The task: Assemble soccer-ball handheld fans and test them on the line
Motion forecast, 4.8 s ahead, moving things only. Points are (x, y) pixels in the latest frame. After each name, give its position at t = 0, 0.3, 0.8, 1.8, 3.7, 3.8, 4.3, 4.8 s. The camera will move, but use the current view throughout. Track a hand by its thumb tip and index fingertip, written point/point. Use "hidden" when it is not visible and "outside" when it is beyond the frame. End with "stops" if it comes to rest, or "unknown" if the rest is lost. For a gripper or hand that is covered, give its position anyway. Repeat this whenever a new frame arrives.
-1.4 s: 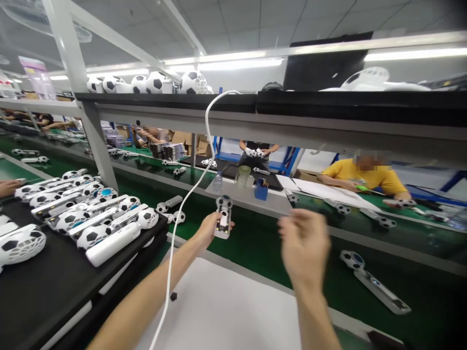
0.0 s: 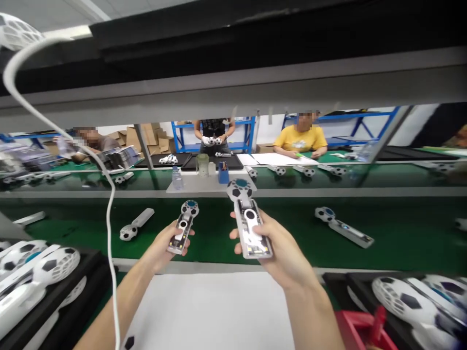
soccer-ball handheld fan: (248, 220) (239, 217) (207, 221) (209, 220) hidden (230, 230) (234, 223) (235, 220)
soccer-ball handheld fan: (183, 227) (174, 226) (124, 225) (136, 222) (135, 220) (137, 221) (144, 226) (238, 243)
soccer-ball handheld fan: (136, 225) (136, 225) (136, 225) (136, 225) (136, 225) (136, 225) (136, 225) (208, 222)
left hand: (186, 226)/(190, 222) (181, 236)/(188, 223) (180, 246)/(184, 224) (177, 247)/(184, 226) (167, 232)/(166, 226) (169, 231)/(166, 224) (166, 233)/(164, 225) (208, 233)/(205, 225)
right hand: (249, 224)/(238, 210) (245, 226)/(236, 209) (205, 242)/(216, 206) (208, 240)/(213, 210) unknown

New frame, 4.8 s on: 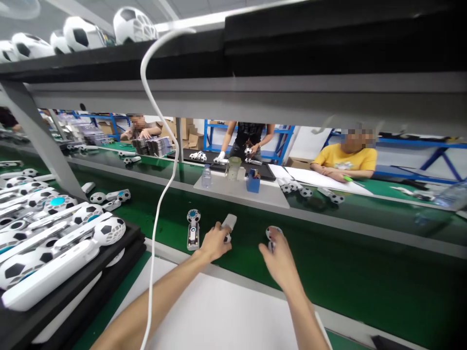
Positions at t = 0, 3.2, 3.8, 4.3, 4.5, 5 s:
soccer-ball handheld fan: (271, 237) (395, 285) stops
soccer-ball handheld fan: (228, 227) hidden hidden hidden hidden (232, 208)
soccer-ball handheld fan: (117, 199) hidden (222, 207) (248, 237) (234, 233) (226, 227)
right hand: (263, 243)/(268, 228) (360, 252)/(340, 239) (346, 250)/(327, 233) (316, 255)/(285, 233) (291, 259)/(277, 233) (262, 251)/(269, 221)

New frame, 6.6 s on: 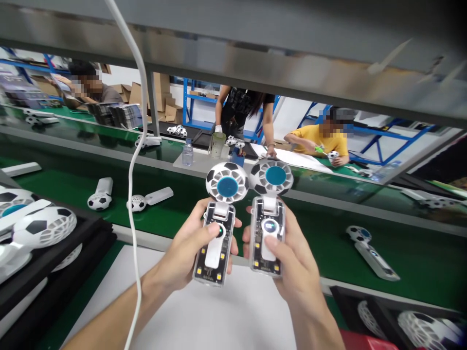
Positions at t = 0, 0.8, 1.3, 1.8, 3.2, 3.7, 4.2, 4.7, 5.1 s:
soccer-ball handheld fan: (269, 216) (334, 275) (313, 241) (235, 228) (257, 220) stops
soccer-ball handheld fan: (220, 223) (170, 232) (187, 207) (196, 211) (215, 231) stops
soccer-ball handheld fan: (150, 199) (150, 199) (150, 199) (150, 199) (222, 217) (233, 228) (238, 225) (253, 215) (262, 222)
soccer-ball handheld fan: (101, 193) (101, 193) (101, 193) (101, 193) (145, 201) (171, 200) (177, 199) (194, 191) (204, 195)
left hand: (221, 221)/(223, 211) (201, 208)/(189, 209) (199, 213)/(193, 200) (201, 215)/(196, 205) (165, 213)/(160, 205) (179, 206)/(173, 195) (184, 209)/(178, 201) (197, 200)/(201, 193) (211, 220)/(198, 173)
right hand: (265, 228)/(265, 199) (313, 252)/(312, 245) (274, 215)/(270, 221) (233, 223)/(233, 221) (221, 228)/(222, 217) (251, 233)/(235, 229) (251, 229)/(240, 232) (254, 229)/(242, 217) (266, 234)/(246, 216)

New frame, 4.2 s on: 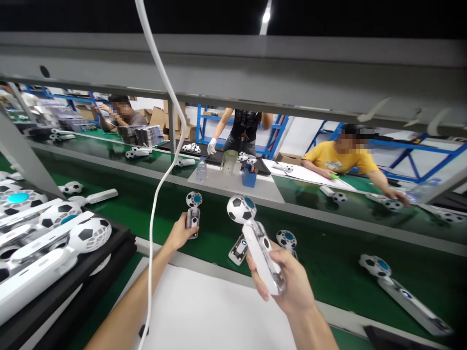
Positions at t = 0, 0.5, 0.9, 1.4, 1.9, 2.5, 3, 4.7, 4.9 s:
soccer-ball handheld fan: (255, 243) (266, 234) (274, 241) (277, 238) (283, 237) (278, 237) (284, 243) hidden hidden
soccer-ball handheld fan: (193, 214) (215, 210) (230, 216) (243, 226) (244, 227) (242, 229) (233, 235) (257, 272) (266, 276)
left hand: (198, 224)/(193, 216) (213, 217)/(217, 210) (229, 237)/(215, 192) (238, 251)/(232, 211) (244, 259)/(233, 213) (242, 253)/(236, 221) (230, 229)/(232, 231) (192, 224)/(182, 227) (182, 218)/(174, 224)
right hand: (266, 249)/(255, 250) (269, 248)/(257, 236) (281, 254)/(261, 235) (269, 258)/(265, 228) (274, 256)/(276, 221) (272, 254)/(275, 220) (289, 240)/(279, 235) unknown

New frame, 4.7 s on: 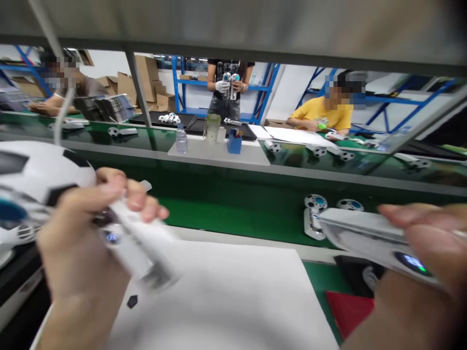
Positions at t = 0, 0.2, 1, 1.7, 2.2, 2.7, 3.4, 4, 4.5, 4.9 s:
soccer-ball handheld fan: hidden hidden (224, 210) (232, 202) (326, 229) stops
soccer-ball handheld fan: outside outside outside (118, 187) hidden hidden hidden hidden (201, 258) hidden
small black pentagon piece: (132, 301) (132, 301) (132, 301) (132, 301) (132, 301) (156, 271) (187, 232) (205, 233) (215, 258) hidden
left hand: (139, 185)/(125, 191) (127, 180)/(111, 188) (186, 199)/(181, 193) (155, 195)/(150, 186) (158, 186)/(149, 172) (150, 185)/(142, 170) (200, 229)/(202, 205) (212, 243)/(218, 222) (215, 259)/(226, 236) (182, 181)/(182, 182)

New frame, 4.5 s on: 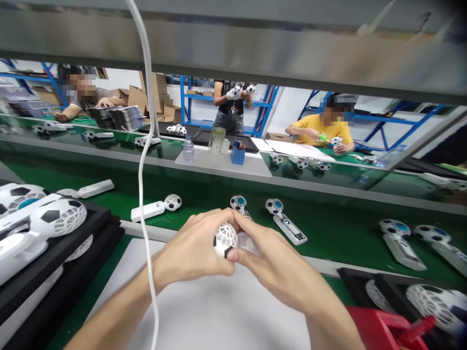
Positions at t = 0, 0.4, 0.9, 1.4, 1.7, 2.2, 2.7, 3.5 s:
soccer-ball handheld fan: (231, 240) (214, 208) (255, 200) (255, 195) (263, 195) (255, 198) (260, 195) (265, 198)
soccer-ball handheld fan: (155, 207) (155, 207) (178, 203) (185, 176) (190, 183) (205, 185) (211, 187) (213, 188)
left hand: (225, 258)/(236, 237) (195, 187)/(193, 188) (178, 207)/(176, 204) (187, 185)/(199, 179) (194, 199)/(208, 183) (221, 213)/(217, 185) (229, 225)/(224, 187) (227, 223)/(228, 197)
right hand: (230, 245)/(216, 222) (225, 229)/(220, 208) (258, 211)/(245, 196) (261, 205)/(250, 189) (273, 208)/(255, 189) (263, 214)/(245, 195) (253, 219)/(249, 185) (258, 219)/(261, 181)

